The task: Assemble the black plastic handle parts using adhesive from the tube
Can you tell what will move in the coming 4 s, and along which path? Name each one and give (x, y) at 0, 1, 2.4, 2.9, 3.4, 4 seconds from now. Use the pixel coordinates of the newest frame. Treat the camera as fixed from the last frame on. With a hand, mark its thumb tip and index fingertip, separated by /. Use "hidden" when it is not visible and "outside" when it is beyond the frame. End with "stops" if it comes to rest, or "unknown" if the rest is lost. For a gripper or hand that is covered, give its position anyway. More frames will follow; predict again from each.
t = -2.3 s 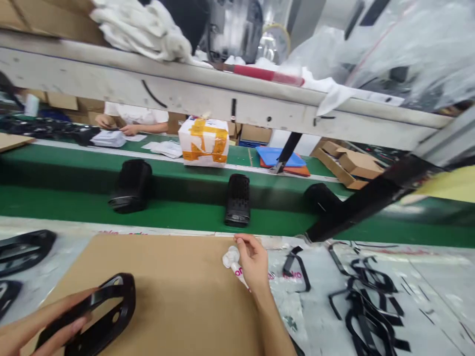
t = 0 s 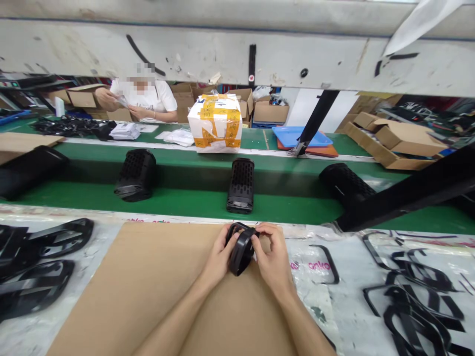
black plastic handle with oval base: (241, 250) (241, 252) (264, 247) stops
left hand: (241, 233)/(241, 227) (234, 228)/(236, 235) (258, 258)/(257, 247) (258, 257)/(258, 245) (259, 255)/(259, 242) (257, 261)/(254, 247)
right hand: (257, 235)/(257, 231) (257, 234)/(255, 231) (272, 227)/(275, 224) stops

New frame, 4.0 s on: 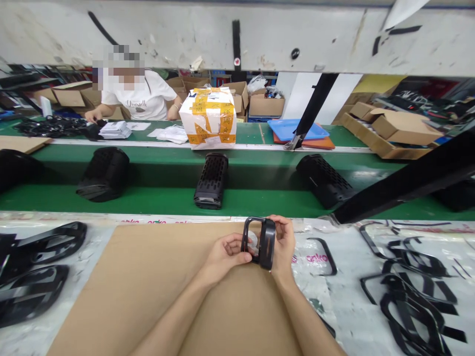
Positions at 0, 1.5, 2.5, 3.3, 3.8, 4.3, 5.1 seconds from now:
black plastic handle with oval base: (263, 243) (247, 252) (261, 243) stops
thin black U-shaped trim strip: (247, 228) (233, 243) (247, 228) (248, 225) stops
left hand: (254, 257)/(251, 243) (233, 228)/(240, 239) (249, 255)/(250, 246) (249, 247)/(252, 242) (248, 250)/(250, 245) (250, 246)/(253, 242) (250, 250)/(250, 245)
right hand: (269, 222)/(272, 220) (255, 227)/(254, 225) (272, 224)/(272, 220) (278, 226)/(279, 223) (282, 230)/(280, 226) stops

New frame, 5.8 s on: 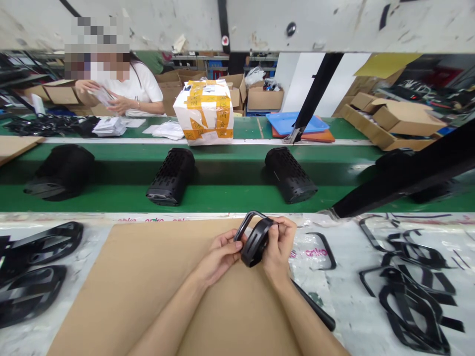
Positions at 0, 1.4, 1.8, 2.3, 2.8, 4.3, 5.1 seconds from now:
black plastic handle with oval base: (255, 239) (242, 248) (242, 242) (261, 235) (257, 238) (230, 239) (221, 243)
thin black U-shaped trim strip: (244, 223) (223, 244) (224, 239) (243, 226) (239, 227) hidden hidden
tape-wrapped hammer with black grip: (295, 286) (295, 286) (295, 286) (295, 286) (295, 286) (269, 283) (263, 289)
left hand: (244, 244)/(247, 240) (224, 225)/(225, 241) (219, 219)/(229, 242) (236, 232)/(244, 246) (234, 237)/(238, 249) (223, 226)/(226, 240) (208, 221)/(203, 239)
right hand: (276, 224)/(275, 220) (260, 235)/(245, 218) (243, 257)/(246, 215) (264, 248)/(275, 211) (264, 249)/(272, 209) (259, 263)/(258, 258) (256, 265)/(262, 255)

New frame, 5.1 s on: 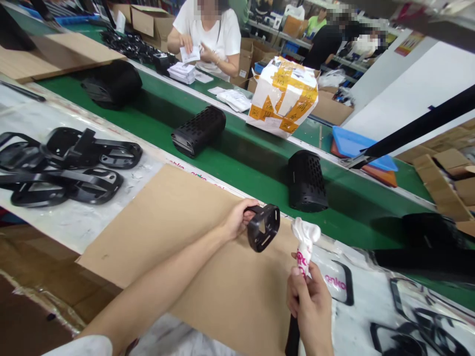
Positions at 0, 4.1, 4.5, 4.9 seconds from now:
black plastic handle with oval base: (263, 226) hidden hidden (279, 224)
tape-wrapped hammer with black grip: (300, 287) hidden hidden (296, 262)

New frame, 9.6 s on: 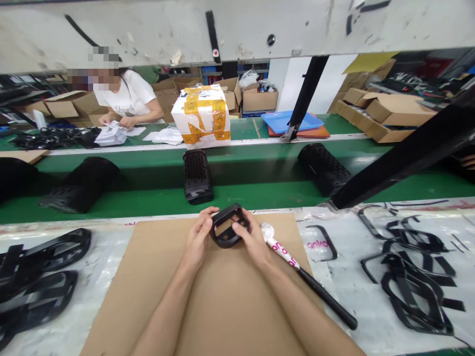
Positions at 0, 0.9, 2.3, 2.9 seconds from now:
black plastic handle with oval base: (229, 226) (226, 245) stops
left hand: (209, 215)/(218, 221) (226, 230)/(224, 226) (227, 226)/(226, 223) (222, 225)/(230, 218)
right hand: (233, 223)/(235, 207) (235, 226)/(230, 214) (231, 237)/(228, 229) (232, 226)/(225, 222)

